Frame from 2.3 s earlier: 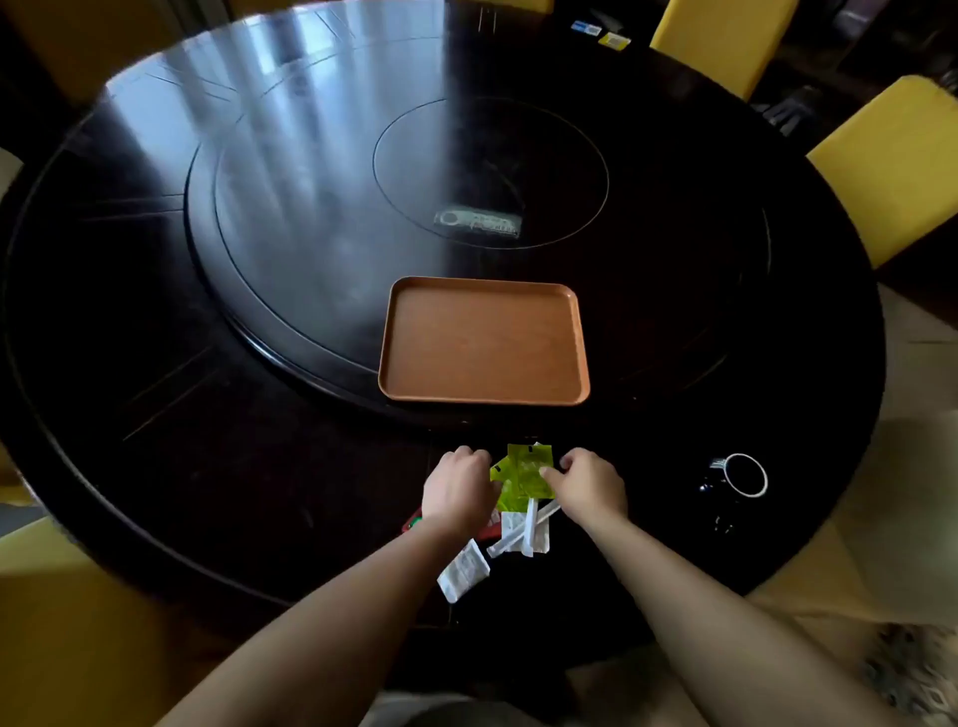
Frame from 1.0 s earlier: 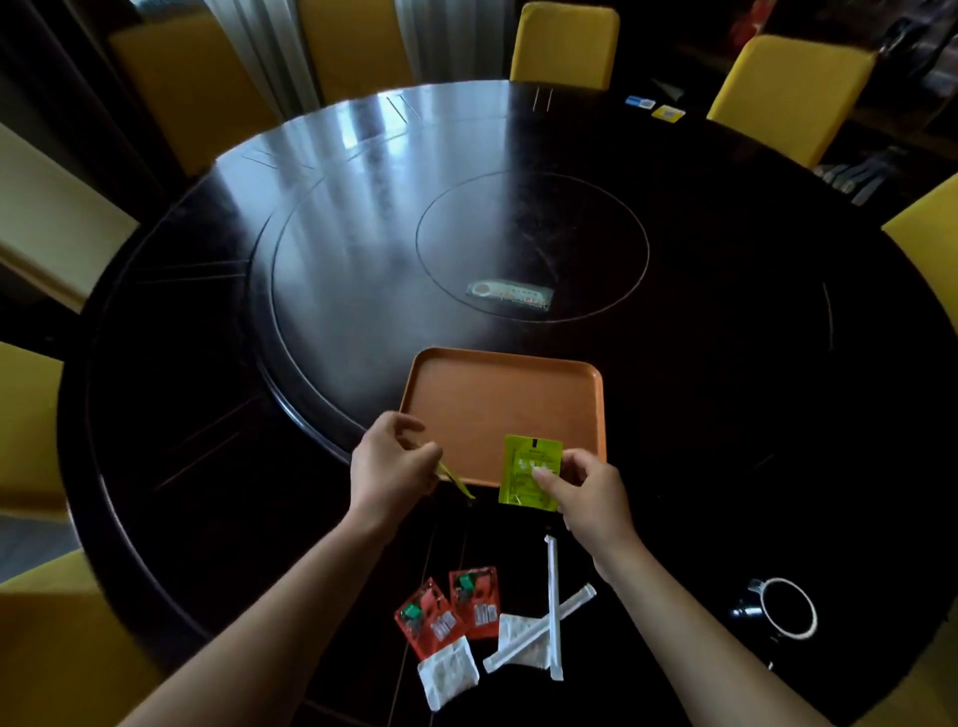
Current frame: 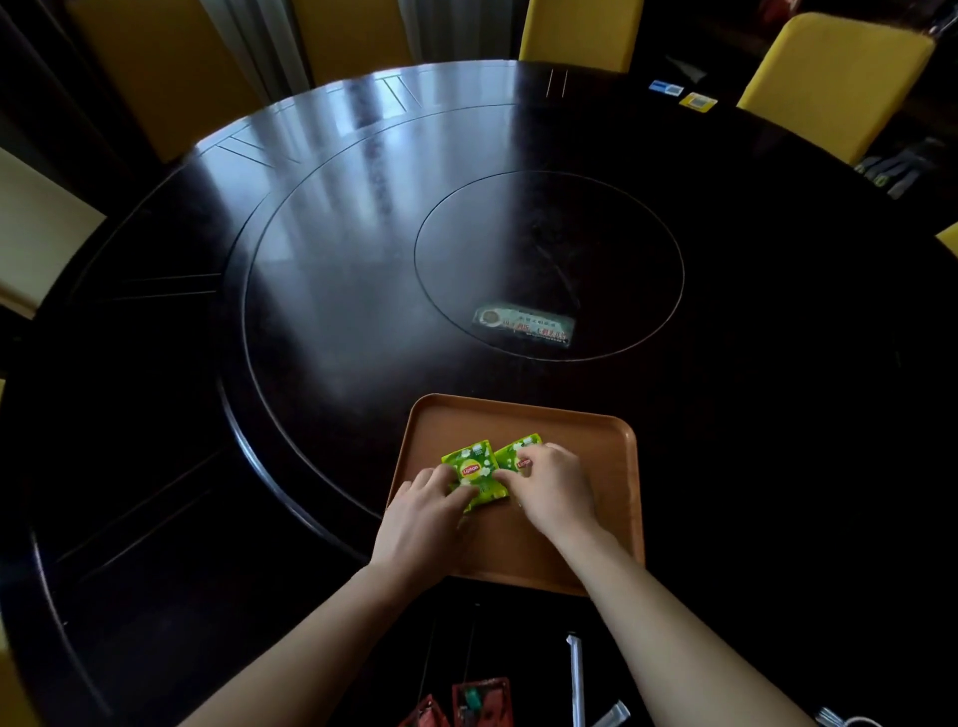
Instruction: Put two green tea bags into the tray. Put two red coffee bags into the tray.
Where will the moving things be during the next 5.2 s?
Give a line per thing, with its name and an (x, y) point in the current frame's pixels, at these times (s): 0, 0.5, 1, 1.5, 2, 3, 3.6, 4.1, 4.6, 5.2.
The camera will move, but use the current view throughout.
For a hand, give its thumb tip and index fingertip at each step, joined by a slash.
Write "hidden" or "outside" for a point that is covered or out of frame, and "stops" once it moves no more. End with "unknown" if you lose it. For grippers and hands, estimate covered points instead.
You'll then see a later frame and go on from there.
green tea bag: (472, 471) (461, 458) (453, 436) (450, 431) stops
green tea bag: (519, 457) (509, 451) (500, 442) stops
red coffee bag: (427, 715) (427, 715) hidden hidden hidden outside outside (393, 713) (408, 657) (422, 541)
red coffee bag: (482, 705) (482, 705) (482, 705) (482, 705) (482, 705) (487, 705) (492, 703) (521, 686) (496, 624) (516, 547)
left hand: (466, 521)/(470, 496) (457, 506)/(460, 483) (445, 491)/(446, 461) (443, 483)/(443, 453) (447, 474)/(445, 451) outside/(419, 696) outside/(415, 708) (374, 712)/outside (380, 655)/(376, 625) (402, 515)/(410, 500)
right hand: (506, 466)/(522, 454) (511, 475)/(519, 448) (499, 464)/(506, 437) (494, 453)/(503, 427) (497, 451)/(507, 427) outside/(481, 678) outside/(495, 683) (514, 703)/(526, 716) (504, 657)/(505, 647) (529, 550)/(547, 521)

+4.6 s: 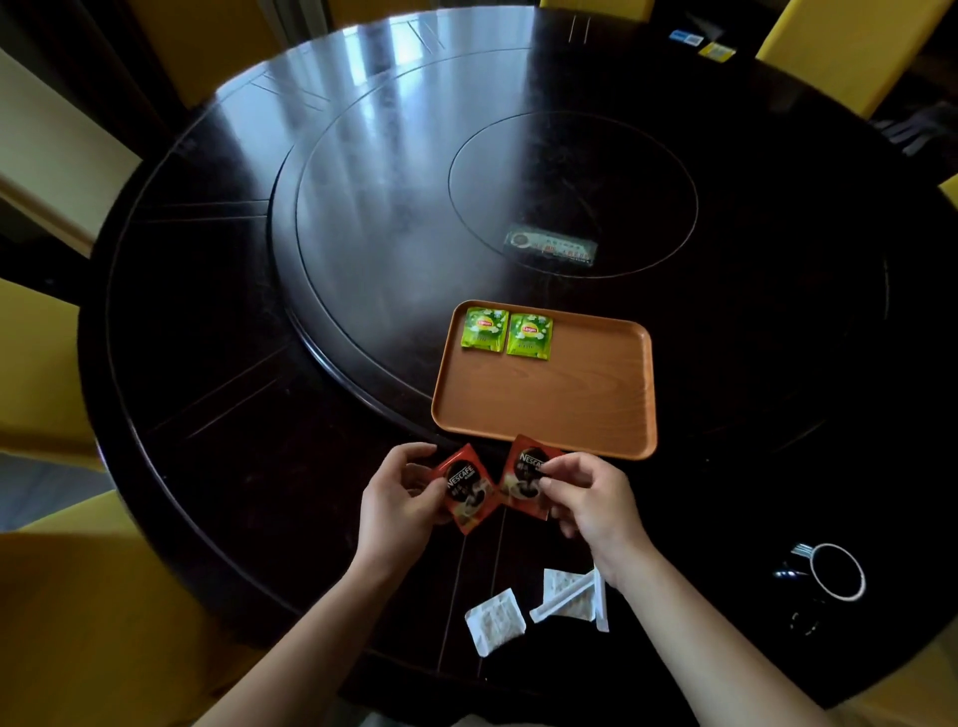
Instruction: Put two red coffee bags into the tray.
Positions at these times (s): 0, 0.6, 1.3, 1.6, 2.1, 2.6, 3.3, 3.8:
red coffee bag: (464, 487) (471, 407) (477, 382) (472, 374) stops
red coffee bag: (531, 477) (547, 418) (545, 400) (534, 388) (520, 380) stops
left hand: (444, 478)/(441, 455) (456, 382)/(461, 372) (471, 422)/(479, 396) (472, 416)/(478, 383) (475, 394)/(471, 387) (482, 400)/(481, 385) (480, 400)/(481, 381) (471, 440)/(477, 417)
right hand: (544, 482)/(545, 475) (562, 413)/(577, 390) (548, 420)/(556, 398) (536, 409)/(545, 388) (523, 398)/(530, 380) (525, 397)/(532, 378) (524, 398)/(535, 377) (550, 422)/(554, 412)

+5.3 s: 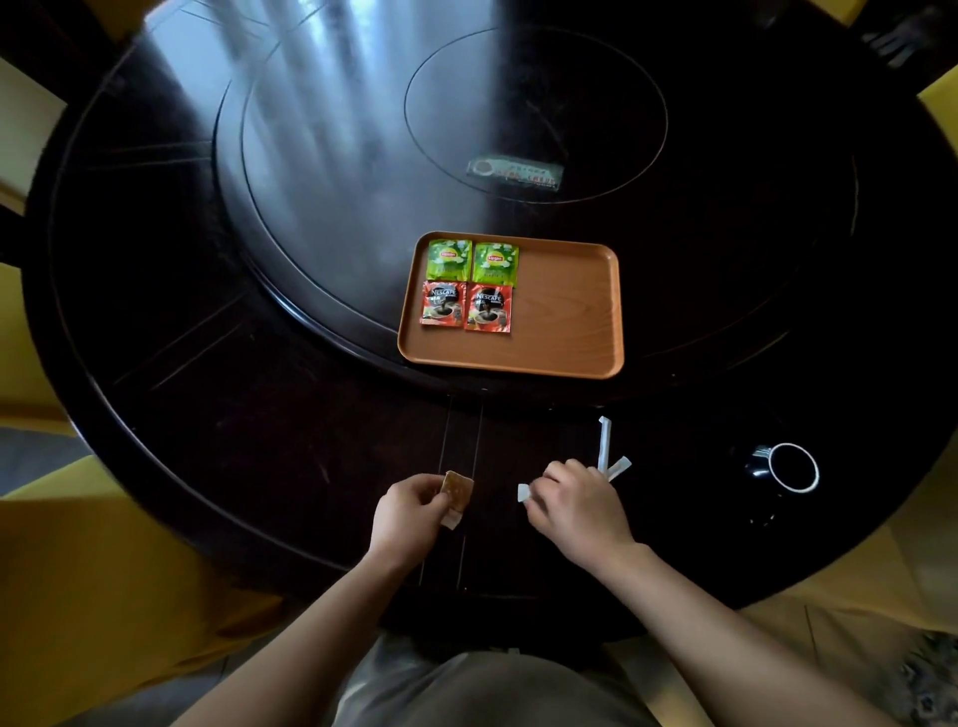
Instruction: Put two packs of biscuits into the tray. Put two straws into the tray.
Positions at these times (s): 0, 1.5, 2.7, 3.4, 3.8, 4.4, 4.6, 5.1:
small biscuit pack: (455, 498) (435, 349) (439, 344) stops
small biscuit pack: (528, 493) (511, 348) (491, 352) stops
paper-wrapped straw: (603, 445) (603, 445) (603, 445) (603, 445) (603, 445) (603, 445) (603, 445) (608, 466)
left hand: (452, 488)/(459, 485) (433, 355)/(414, 343) (445, 382)/(451, 353) (444, 377)/(448, 358) (443, 377)/(448, 355) (508, 462)/(507, 451) (555, 514)/(547, 486) (536, 493)/(535, 499)
right hand: (530, 502)/(543, 510) (523, 348)/(532, 331) (500, 358)/(509, 343) (491, 358)/(505, 344) (488, 353)/(502, 339) (598, 428)/(600, 434) (613, 462)/(622, 476) (602, 482)/(615, 498)

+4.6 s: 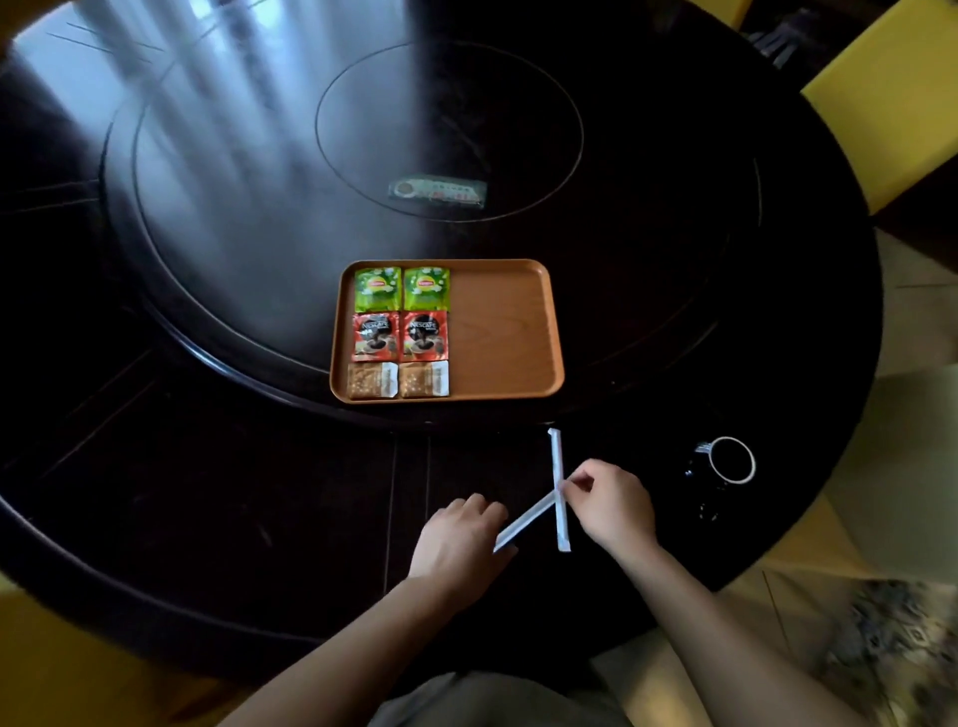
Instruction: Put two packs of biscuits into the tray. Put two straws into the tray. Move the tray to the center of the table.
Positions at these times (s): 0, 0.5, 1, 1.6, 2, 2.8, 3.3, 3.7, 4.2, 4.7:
paper-wrapped straw: (533, 513) (542, 502) (515, 503) (476, 350) (457, 320) (472, 332) (467, 342) (469, 126) stops
paper-wrapped straw: (558, 489) (559, 489) (578, 489) (540, 373) (520, 326) (501, 340) (498, 342) (494, 125) stops
left hand: (512, 542)/(502, 513) (492, 521)/(492, 526) (468, 540)/(471, 545) (466, 398)/(470, 399) (456, 336)/(454, 322) (479, 350)/(477, 335) (473, 343)/(467, 327) (386, 349)/(379, 335) (336, 340)/(338, 345) (335, 328)/(344, 329)
right hand: (564, 479)/(573, 492) (556, 499)/(570, 514) (571, 504)/(575, 517) (539, 389)/(546, 401) (521, 335)/(526, 345) (502, 339)/(509, 336) (507, 332)/(514, 327) (545, 346)/(549, 344) (550, 339)/(560, 342) (557, 321)/(559, 326)

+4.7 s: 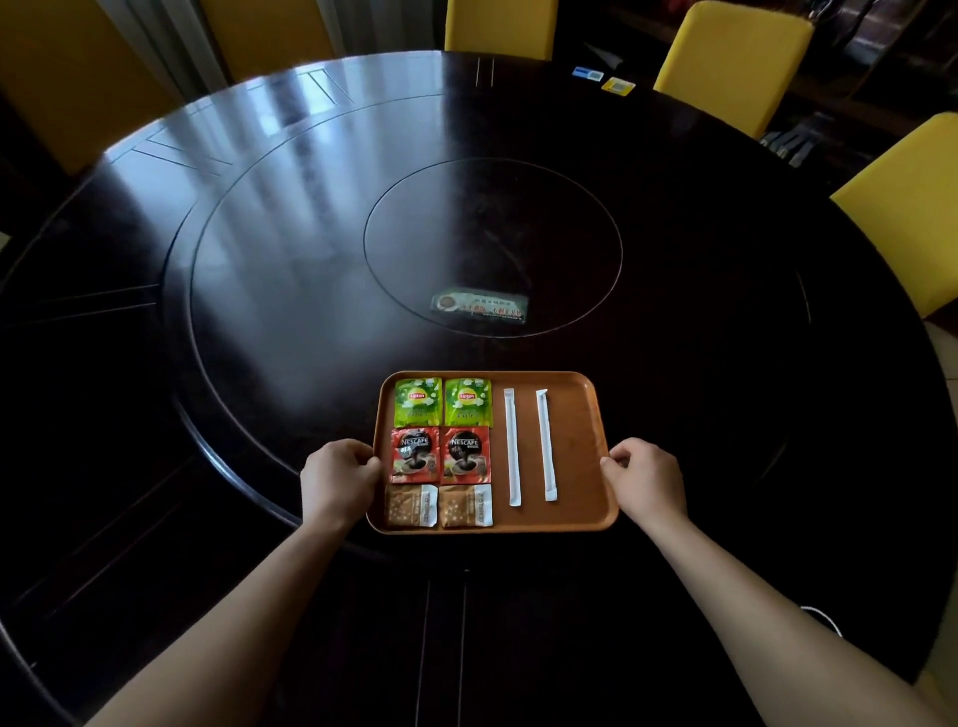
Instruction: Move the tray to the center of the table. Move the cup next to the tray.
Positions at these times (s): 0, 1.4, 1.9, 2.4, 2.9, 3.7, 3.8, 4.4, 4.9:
brown rectangular tray: (493, 451) (494, 247) stops
black cup with white interior: (817, 621) (817, 621) (817, 621) (817, 621) (817, 621) (805, 639) (809, 637) (754, 472) (673, 305)
left hand: (374, 460)/(383, 459) (408, 251)/(413, 253) (413, 248)/(416, 250) (423, 267)/(415, 261) (503, 486)/(506, 463) (550, 487)/(547, 443) (549, 488)/(546, 445) (546, 473)/(544, 438) (547, 379)/(537, 346)
right hand: (606, 454)/(608, 461) (580, 246)/(579, 253) (580, 245)/(581, 252) (584, 269)/(588, 274) (625, 461)/(626, 457) (797, 692)/(821, 699) (812, 689)/(824, 691) (731, 516)/(718, 502) (669, 346)/(658, 336)

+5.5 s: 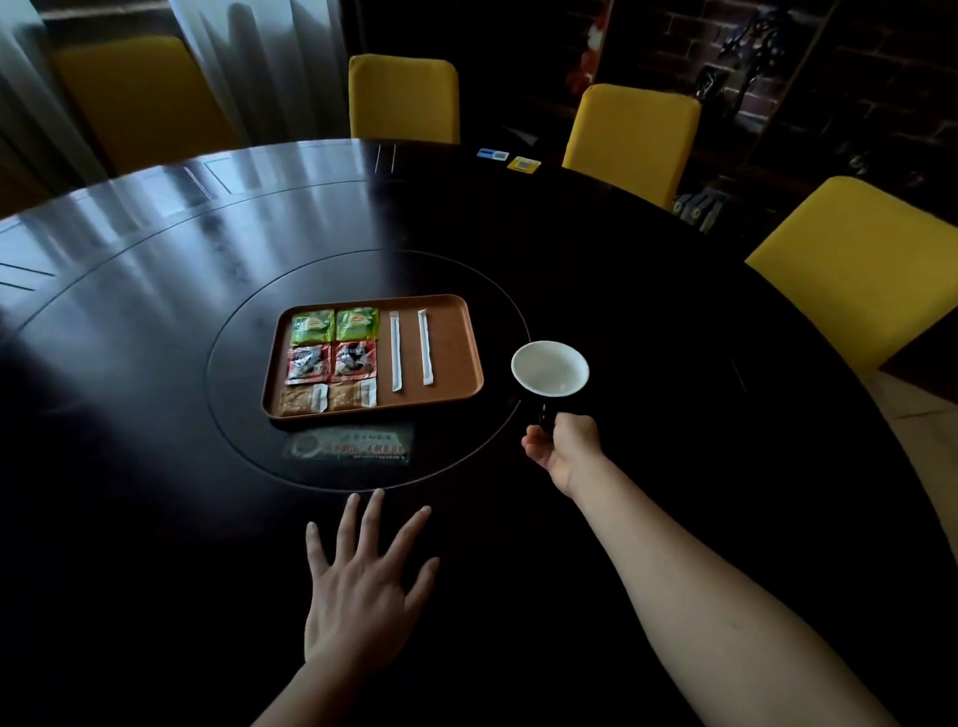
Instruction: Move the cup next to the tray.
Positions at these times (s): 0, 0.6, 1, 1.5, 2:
black cup with white interior: (549, 376) (533, 385) (540, 363) (507, 332) (503, 326)
right hand: (560, 430)/(544, 417) (506, 414)/(524, 436) (547, 399)/(554, 423) (519, 367)/(529, 387) (513, 360)/(518, 379)

